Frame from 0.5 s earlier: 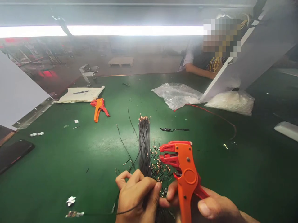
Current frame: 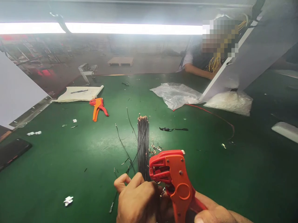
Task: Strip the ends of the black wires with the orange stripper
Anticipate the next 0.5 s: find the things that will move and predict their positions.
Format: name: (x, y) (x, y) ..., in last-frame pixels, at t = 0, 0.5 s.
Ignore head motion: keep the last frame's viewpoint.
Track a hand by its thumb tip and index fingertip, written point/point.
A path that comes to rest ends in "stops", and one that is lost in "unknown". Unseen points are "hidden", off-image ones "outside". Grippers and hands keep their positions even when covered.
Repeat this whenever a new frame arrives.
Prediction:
orange and red wire stripper: (180, 188) (187, 179)
left hand: (154, 188)/(158, 199) (145, 173)/(148, 185)
right hand: outside/(167, 221) outside/(165, 185)

